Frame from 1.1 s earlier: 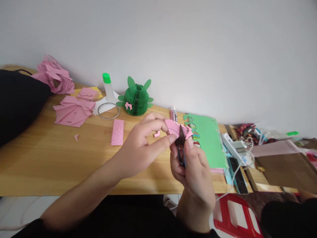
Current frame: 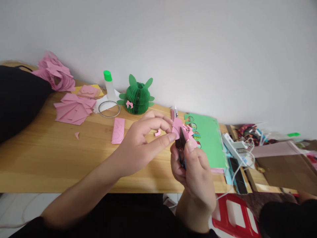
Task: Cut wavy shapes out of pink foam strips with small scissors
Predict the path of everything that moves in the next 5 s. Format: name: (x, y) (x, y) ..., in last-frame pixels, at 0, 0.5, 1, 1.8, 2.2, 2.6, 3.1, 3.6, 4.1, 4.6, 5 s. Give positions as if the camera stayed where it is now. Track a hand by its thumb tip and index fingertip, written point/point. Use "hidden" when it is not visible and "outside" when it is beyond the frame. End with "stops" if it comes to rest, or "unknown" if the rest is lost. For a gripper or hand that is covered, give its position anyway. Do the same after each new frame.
small black scissors: (181, 145) (181, 145) (181, 145) (180, 146) (180, 148) (180, 149) (179, 150) (177, 150) (182, 146) (188, 140) (199, 136)
wavy pink foam cutout: (177, 126) (178, 126) (180, 128) (181, 131) (181, 134) (180, 137) (178, 139) (176, 140) (166, 154) (166, 154) (164, 138)
small pink foam offcut: hidden hidden hidden hidden hidden hidden hidden hidden (171, 134) (175, 137) (190, 138)
left hand: (174, 133)/(175, 139) (175, 134)/(178, 139) (175, 136)/(177, 143) (174, 138)/(175, 145) (173, 140)/(172, 149) (172, 142)/(170, 150) (171, 144)/(167, 152) (171, 145)/(165, 153) (173, 141)/(171, 147) (177, 140)/(174, 140) (163, 135)/(163, 132)
right hand: (185, 140)/(174, 163) (185, 139)/(173, 161) (185, 140)/(174, 161) (183, 142)/(175, 164) (182, 145)/(176, 167) (183, 147)/(178, 169) (181, 148)/(178, 170) (180, 147)/(177, 169) (188, 139)/(174, 156) (178, 138)/(178, 144) (192, 134)/(191, 138)

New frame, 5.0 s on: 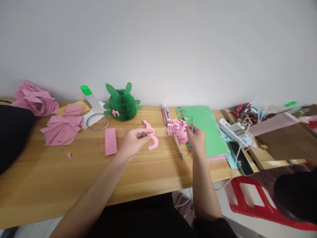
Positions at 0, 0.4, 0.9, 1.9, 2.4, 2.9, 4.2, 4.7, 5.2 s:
small black scissors: (192, 128) (161, 131) (161, 128) (161, 129) (161, 128) (165, 128) (122, 145) (149, 131) (170, 108)
wavy pink foam cutout: (154, 139) (152, 130) (152, 126) (151, 124) (147, 129) stops
pink foam strip with drawn waves: (111, 141) (111, 141) (111, 141) (111, 141) (111, 141) (111, 142) (108, 141) (114, 127) (101, 71)
left hand: (154, 136)/(154, 133) (152, 130)/(152, 127) (144, 131)/(146, 129) (145, 130)/(148, 128) (116, 132)/(116, 127) (113, 142)/(113, 130) (110, 143)/(98, 152) (119, 130)/(114, 146) (130, 87)/(129, 97)
right hand: (185, 127)/(184, 131) (153, 132)/(155, 138) (154, 129)/(158, 133) (154, 129)/(154, 131) (155, 128)/(155, 131) (157, 128)/(157, 127) (114, 148)/(114, 146) (133, 133)/(139, 138) (186, 95)/(154, 111)

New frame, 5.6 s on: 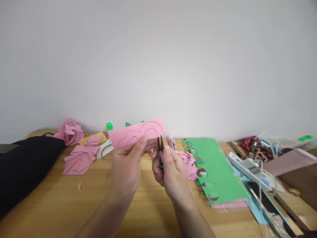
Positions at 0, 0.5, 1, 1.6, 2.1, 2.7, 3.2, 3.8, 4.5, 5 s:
small black scissors: (161, 153) (170, 148) (171, 147) (171, 148) (171, 149) stops
pink foam strip with drawn waves: (138, 134) (144, 138) (144, 138) (144, 138) (144, 137) (144, 137) (145, 136) (146, 138) (142, 140) (143, 140)
left hand: (149, 135)/(151, 139) (154, 140)/(157, 141) (154, 140)/(157, 141) (154, 139)/(157, 142) (154, 139)/(156, 142) (155, 141)/(158, 143) (154, 141)/(157, 142) (156, 143)/(155, 156) (159, 143)/(154, 159) (160, 146)/(154, 165)
right hand: (166, 145)/(154, 159) (175, 140)/(162, 157) (176, 139)/(163, 157) (176, 142)/(163, 159) (176, 143)/(166, 160) (174, 143)/(168, 162) (174, 144)/(168, 162) (174, 144)/(170, 162) (172, 146)/(168, 166) (172, 146)/(169, 165)

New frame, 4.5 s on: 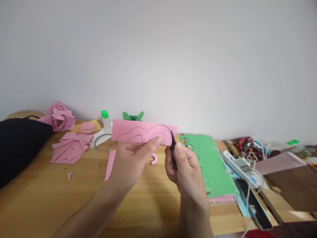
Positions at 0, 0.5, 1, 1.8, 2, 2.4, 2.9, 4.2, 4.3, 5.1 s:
pink foam strip with drawn waves: (144, 133) (144, 133) (144, 130) (143, 127) (146, 128) (148, 127) (144, 128) (148, 132) stops
left hand: (162, 137)/(155, 155) (162, 141)/(155, 161) (161, 139)/(155, 160) (160, 139)/(154, 154) (162, 140)/(159, 155) (157, 134)/(153, 148) (150, 128)/(148, 147) (149, 134)/(152, 150) (150, 134)/(152, 150) (150, 135)/(148, 152)
right hand: (176, 142)/(169, 163) (176, 142)/(170, 162) (175, 143)/(170, 164) (175, 144)/(170, 165) (176, 141)/(171, 163) (175, 141)/(171, 162) (172, 144)/(170, 165) (172, 144)/(170, 165) (171, 144)/(170, 166) (171, 146)/(170, 168)

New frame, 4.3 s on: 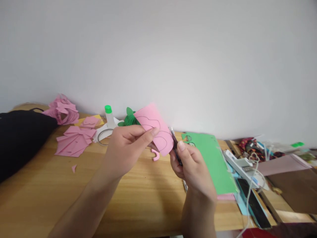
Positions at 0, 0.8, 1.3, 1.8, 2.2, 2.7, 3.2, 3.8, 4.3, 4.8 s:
small black scissors: (176, 147) (175, 150) (174, 150) (173, 144) (170, 140) (167, 139) (170, 139) (169, 139) (170, 138) (169, 141)
pink foam strip with drawn waves: (154, 128) (154, 130) (155, 132) (144, 121) (147, 119) (148, 119) (156, 127) stops
left hand: (156, 131)/(158, 147) (156, 132)/(154, 149) (156, 132)/(151, 154) (142, 123)/(134, 141) (150, 120)/(146, 130) (150, 120)/(148, 131) (158, 127)/(154, 138) (157, 127)/(153, 138) (164, 133)/(161, 141) (163, 136)/(162, 143)
right hand: (177, 142)/(175, 163) (177, 144)/(174, 166) (176, 145)/(175, 166) (173, 139)/(175, 157) (173, 132)/(164, 146) (168, 132)/(163, 149) (171, 132)/(175, 152) (172, 132)/(166, 150) (172, 131)/(168, 148) (170, 133)/(166, 151)

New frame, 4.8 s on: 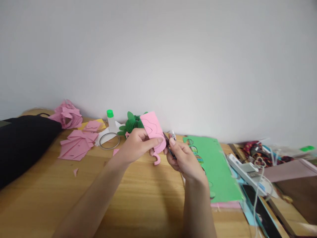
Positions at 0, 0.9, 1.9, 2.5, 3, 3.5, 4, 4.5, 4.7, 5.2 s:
small black scissors: (169, 145) (168, 145) (168, 146) (168, 151) (155, 156) (146, 155) (153, 161) (156, 168) (159, 169) (161, 170)
pink foam strip with drawn waves: (154, 131) (154, 132) (156, 132) (153, 135) (139, 141) (132, 142) (138, 147) (144, 154) (146, 155) (149, 156)
left hand: (163, 140)/(162, 147) (163, 140)/(160, 148) (164, 141)/(162, 149) (161, 146)/(161, 154) (149, 151)/(148, 158) (139, 152)/(137, 157) (146, 156)/(144, 164) (149, 164)/(149, 170) (150, 167)/(151, 173) (154, 166)/(153, 176)
right hand: (169, 137)/(166, 155) (170, 136)/(166, 155) (170, 140)/(167, 158) (169, 145)/(164, 163) (156, 148)/(155, 167) (145, 149)/(148, 169) (152, 155)/(154, 175) (157, 163)/(160, 184) (160, 165)/(164, 186) (162, 166)/(166, 187)

